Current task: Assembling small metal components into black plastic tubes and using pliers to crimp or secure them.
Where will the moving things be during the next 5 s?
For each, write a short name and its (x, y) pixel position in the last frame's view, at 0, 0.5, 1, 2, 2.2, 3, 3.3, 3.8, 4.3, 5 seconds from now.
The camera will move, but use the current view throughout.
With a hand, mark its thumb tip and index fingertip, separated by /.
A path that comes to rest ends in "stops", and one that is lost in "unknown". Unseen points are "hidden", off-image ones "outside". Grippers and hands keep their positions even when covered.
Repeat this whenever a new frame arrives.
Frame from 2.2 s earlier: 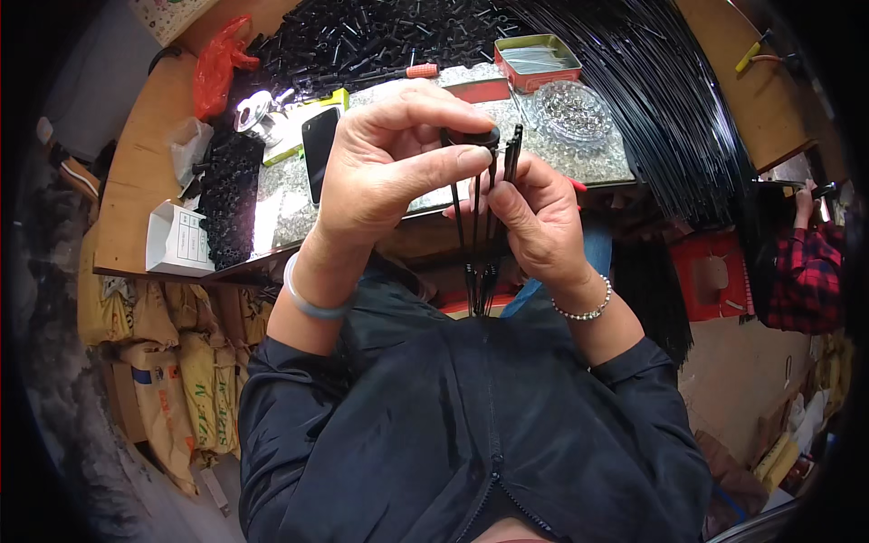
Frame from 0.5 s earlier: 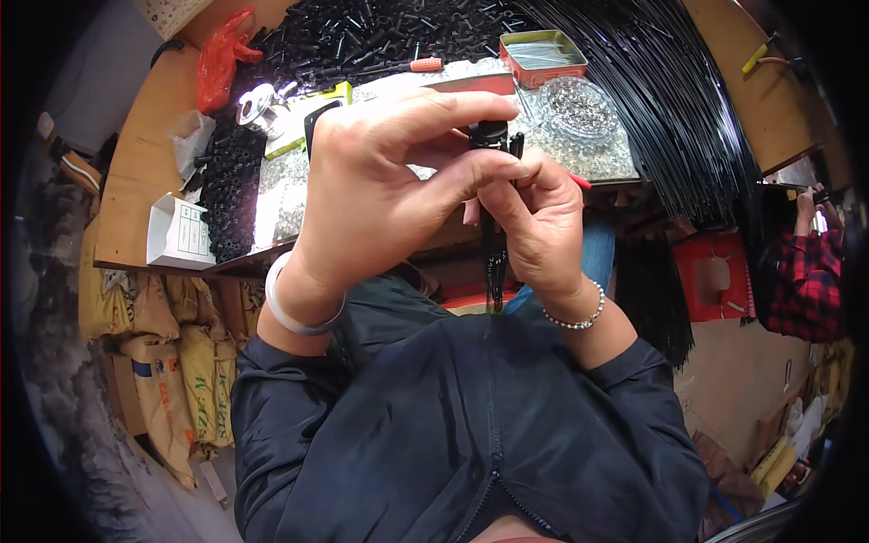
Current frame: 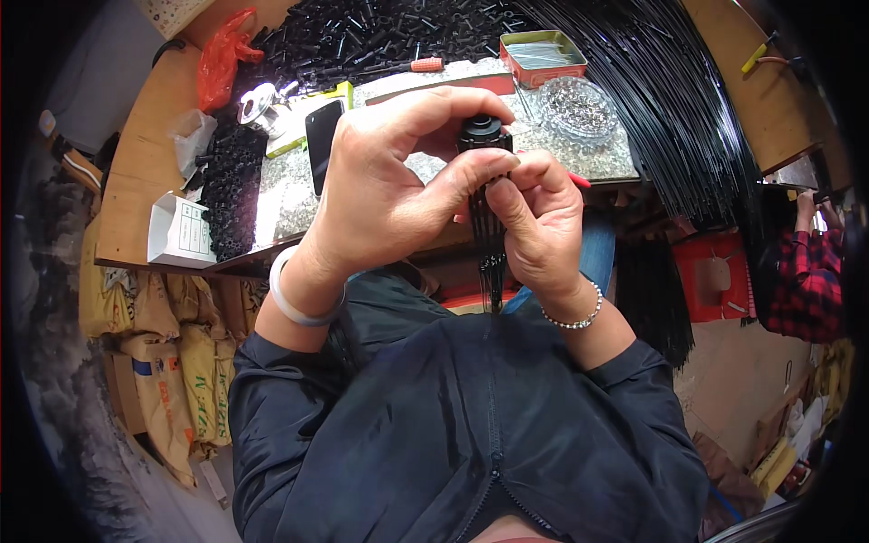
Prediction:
black plastic tube with attached umbrella ribs: (486, 204) (487, 201) (492, 200) (492, 141) (490, 136) (429, 157) (402, 157) (382, 175) (392, 166) (404, 193)
red-handled pliers: (577, 179) (577, 179) (577, 179) (577, 179) (577, 179) (577, 179) (577, 179) (512, 155) (519, 190) (510, 234)
left hand: (485, 159)/(498, 107) (486, 161)/(502, 116) (492, 167)/(516, 104) (508, 145)/(511, 56) (504, 143)/(486, 43) (487, 117)/(505, 96) (440, 123)/(457, 98) (411, 140)/(429, 119) (417, 139)/(434, 121) (440, 164)/(459, 148)
right hand: (491, 189)/(497, 173) (542, 209)/(538, 113) (529, 195)/(479, 147) (467, 196)/(487, 141) (461, 194)/(494, 133) (491, 207)/(517, 114) (505, 186)/(527, 164) (541, 184)/(548, 174) (569, 225)/(559, 182) (555, 294)/(536, 253)

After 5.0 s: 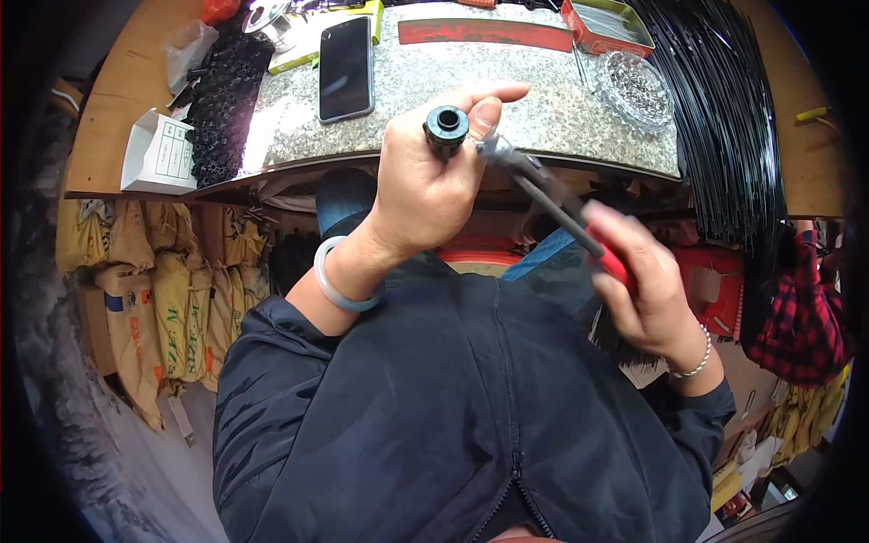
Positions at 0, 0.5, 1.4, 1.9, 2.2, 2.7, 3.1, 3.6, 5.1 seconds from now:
black plastic tube with attached umbrella ribs: (445, 132) (460, 137) (464, 134) (437, 123) (451, 123) (485, 127) (492, 136) (511, 156) (485, 144)
red-handled pliers: (559, 209) (553, 246) (553, 193) (617, 95) (624, 80) (637, 68) (688, 96) (675, 121) (567, 229)
left hand: (504, 106)/(524, 94) (515, 116)/(532, 105) (510, 111)/(528, 96) (490, 101)/(516, 92) (503, 100)/(524, 90) (534, 105)/(555, 95) (542, 120)/(556, 104) (562, 140)/(577, 106) (544, 134)/(559, 107)
right hand: (592, 288)/(583, 237) (590, 369)/(547, 307) (589, 245)/(563, 210) (643, 130)/(645, 118) (650, 107)/(657, 105) (652, 91)/(656, 81) (636, 100)/(624, 105) (582, 116)/(575, 116) (509, 165)/(524, 130)

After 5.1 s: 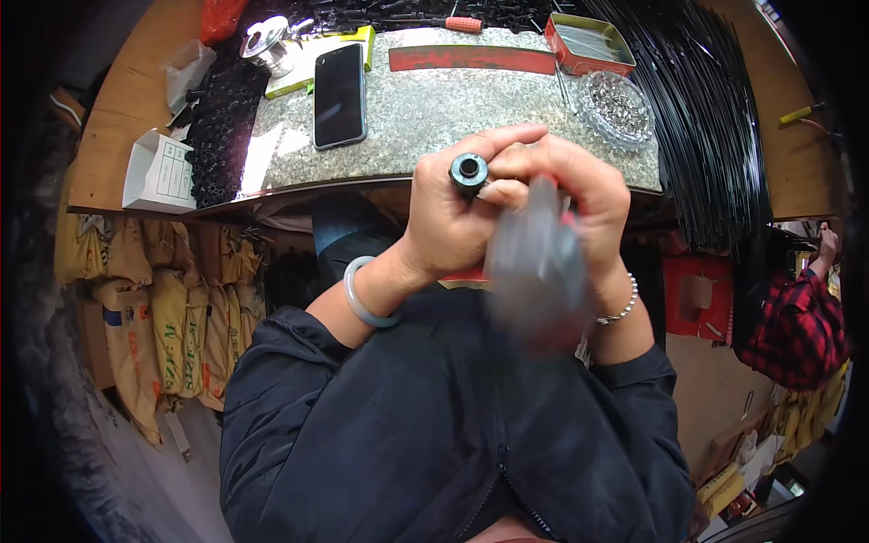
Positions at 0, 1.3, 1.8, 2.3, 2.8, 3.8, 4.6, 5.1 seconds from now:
black plastic tube with attached umbrella ribs: (468, 175) (421, 124) (407, 98) (528, 164) (238, 275) hidden hidden hidden
red-handled pliers: (543, 251) (532, 172) (560, 140) stops
left hand: (521, 165)/(535, 138) (470, 96)/(495, 81) (465, 84)/(489, 63) (578, 225)/(546, 112) (253, 294)/(231, 275) (236, 163)/(196, 162) (207, 109)/(198, 105) (201, 102)/(198, 101)
right hand: (490, 195)/(502, 163) (570, 224)/(557, 220) (589, 182)/(585, 148) (502, 229)/(503, 194) (526, 128)/(522, 59) (496, 182)/(486, 176) (511, 174)/(504, 171) (512, 176)/(506, 173)

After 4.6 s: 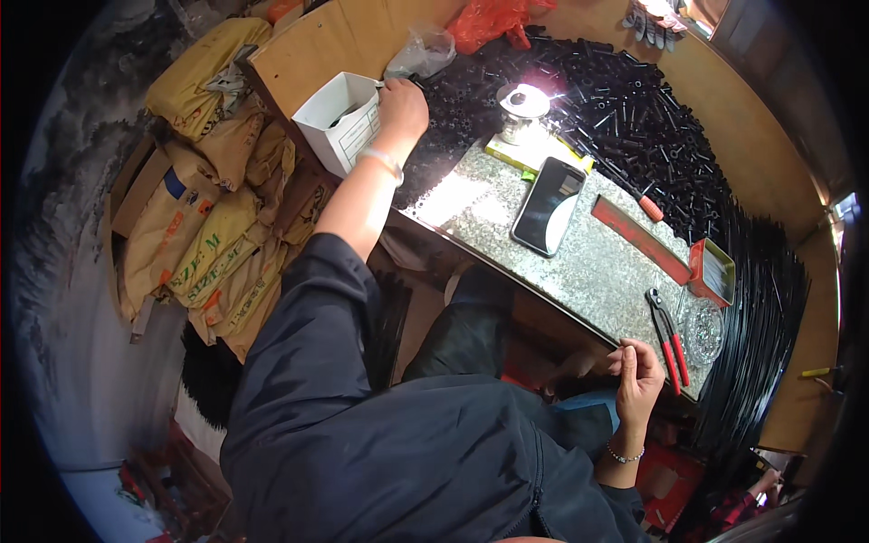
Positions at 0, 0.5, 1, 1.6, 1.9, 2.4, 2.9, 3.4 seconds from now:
left hand: (411, 101)/(404, 89) (405, 87)/(400, 83) (425, 115)/(413, 104) (409, 105)/(396, 94) (409, 96)/(398, 88) (409, 95)/(407, 91) (434, 133)/(416, 110) (443, 106)/(410, 83)

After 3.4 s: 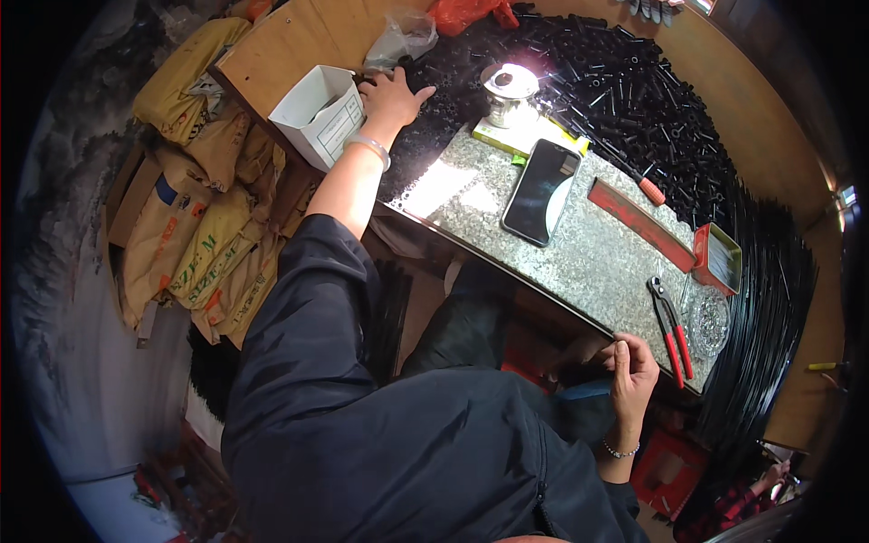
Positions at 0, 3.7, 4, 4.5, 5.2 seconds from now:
bundle of black umbrella ribs: hidden hidden (767, 335) (776, 307) (822, 322)
left hand: (431, 91)/(396, 69) (497, 201)/(495, 155) (583, 317)/(593, 289) (585, 325)/(595, 306) (575, 343)/(589, 329)
right hand: (621, 342)/(616, 336) (771, 373)/(774, 377) (770, 340)/(775, 345) (773, 330)/(778, 334) (811, 368)/(812, 375)

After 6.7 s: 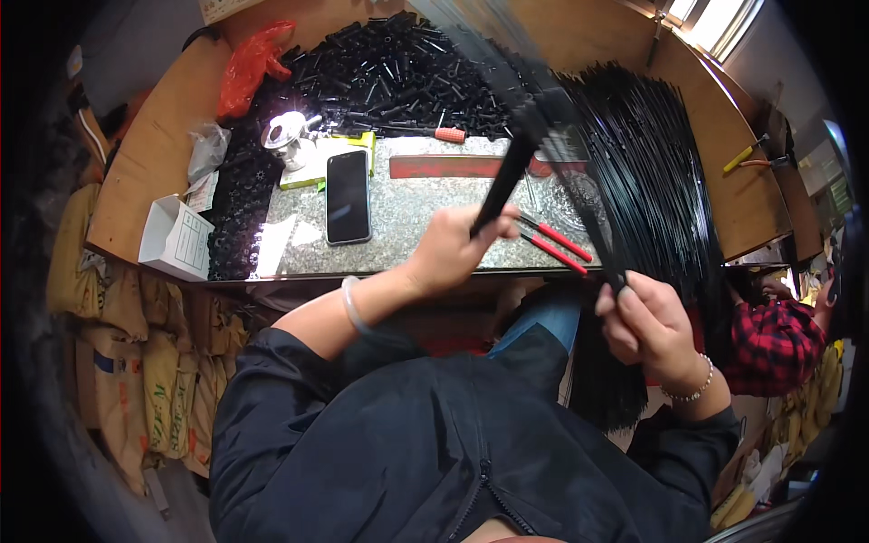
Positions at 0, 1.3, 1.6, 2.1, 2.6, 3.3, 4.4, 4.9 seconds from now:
bundle of black umbrella ribs: (532, 129) (461, 256) (460, 254) (462, 251) (459, 246) (463, 235) (448, 227) (436, 231)
single black umbrella rib: hidden hidden hidden hidden hidden hidden (543, 188) (712, 394)
left hand: (500, 213)/(508, 208) (461, 288)/(504, 272) (463, 278)/(503, 272) (461, 280)/(502, 272) (462, 286)/(502, 270) (462, 285)/(502, 266) (460, 285)/(475, 234) (445, 279)/(472, 244)
right hand: (618, 293)/(597, 315) (559, 213)/(560, 206) (514, 180)/(519, 174) (479, 206)/(461, 192) (480, 211)/(465, 194) (454, 199)/(465, 206) (582, 116)/(575, 118) (785, 362)/(781, 350)

